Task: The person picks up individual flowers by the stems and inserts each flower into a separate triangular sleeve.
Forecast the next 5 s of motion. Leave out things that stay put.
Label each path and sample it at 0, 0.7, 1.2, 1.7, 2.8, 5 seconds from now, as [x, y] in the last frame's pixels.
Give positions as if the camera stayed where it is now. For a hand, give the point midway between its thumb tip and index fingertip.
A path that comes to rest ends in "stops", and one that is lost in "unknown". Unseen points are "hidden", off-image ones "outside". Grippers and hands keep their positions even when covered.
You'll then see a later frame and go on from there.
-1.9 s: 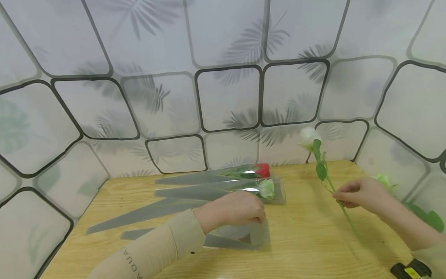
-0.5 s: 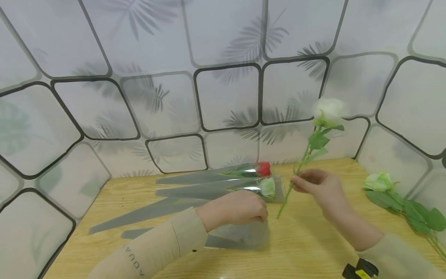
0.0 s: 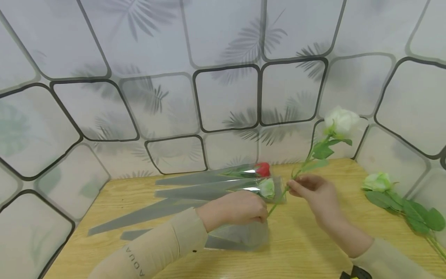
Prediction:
white rose: [311, 157] [318, 170] [324, 177] [321, 182] [298, 202] hidden
clear gray triangular sleeve: [216, 238] [217, 238] [216, 237] [216, 235] [217, 233] [216, 228]
left hand: [261, 221] [261, 220] [261, 218] [263, 214] [266, 215] [264, 211]
right hand: [290, 181] [290, 192] [293, 198] [290, 199] [269, 214] unknown

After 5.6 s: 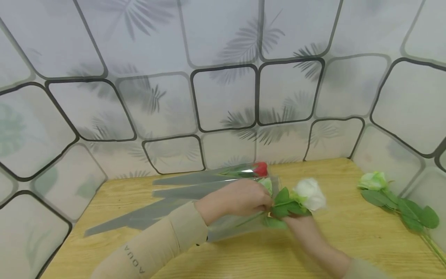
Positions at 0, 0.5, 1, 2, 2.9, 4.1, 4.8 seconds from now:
white rose: [275, 208] [272, 206] [265, 209] [251, 216] [245, 215] [236, 220] [231, 217]
left hand: [264, 210] [265, 206] [264, 206] [262, 207] [264, 202] stops

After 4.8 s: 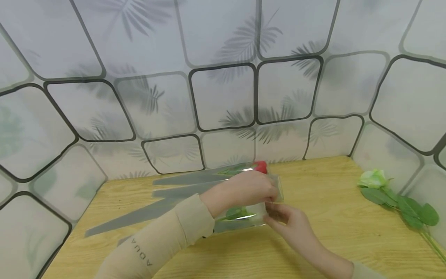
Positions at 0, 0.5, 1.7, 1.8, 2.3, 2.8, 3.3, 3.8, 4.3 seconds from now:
white rose: [230, 216] [230, 220] [231, 217] [234, 215] [232, 217] [234, 209] [235, 202] [236, 204] [239, 209]
clear gray triangular sleeve: [217, 223] [217, 227] [212, 226] [212, 229] [218, 223] [218, 216] [219, 209] [221, 208] [224, 212]
left hand: [267, 201] [264, 198] [247, 199] [239, 204] [223, 230] [224, 224] [226, 216] stops
right hand: [264, 211] [264, 209] [265, 205] [265, 205] [268, 204] [276, 198] [263, 198] [260, 205] [263, 205]

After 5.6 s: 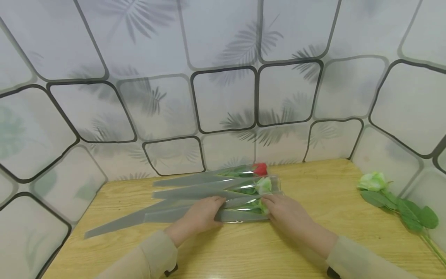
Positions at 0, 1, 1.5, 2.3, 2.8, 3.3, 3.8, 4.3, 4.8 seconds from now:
clear gray triangular sleeve: [178, 204] [178, 204] [178, 204] [178, 204] [178, 204] [179, 201] [176, 201] [176, 201] [171, 197]
left hand: [223, 212] [221, 210] [211, 205] [159, 199] [140, 211] [139, 216] [132, 216] [127, 214] [122, 203]
right hand: [265, 204] [266, 204] [261, 202] [222, 200] [209, 202] [200, 208] [196, 213] [193, 216] [193, 217]

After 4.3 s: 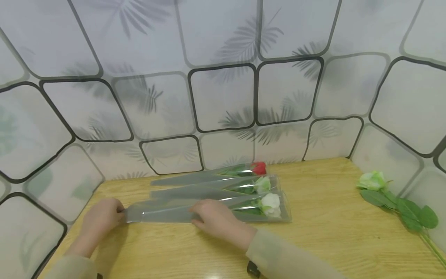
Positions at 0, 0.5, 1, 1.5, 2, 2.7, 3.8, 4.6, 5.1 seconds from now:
clear gray triangular sleeve: [172, 204] [166, 202] [155, 202] [145, 199] [133, 179] [169, 178] [213, 186] [223, 216] [220, 234]
left hand: [125, 214] [119, 203] [121, 193] [108, 179] [102, 165] [126, 155] [142, 185] [164, 224] [169, 236]
right hand: [191, 216] [191, 217] [192, 218] [193, 217] [193, 213] [206, 197] [260, 193] [277, 220] [278, 231]

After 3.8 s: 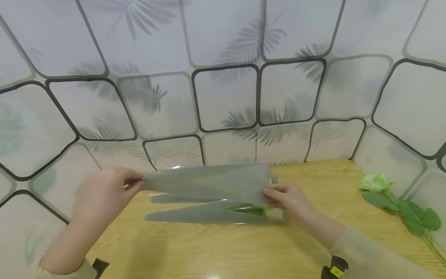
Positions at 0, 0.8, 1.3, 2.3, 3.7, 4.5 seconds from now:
clear gray triangular sleeve: [216, 183] [226, 214] [222, 231] [220, 244] [217, 247] [209, 237]
left hand: [146, 183] [167, 222] [171, 235] [243, 234] [261, 234] [260, 229]
right hand: [262, 192] [279, 220] [280, 231] [273, 239] [266, 234] [270, 226]

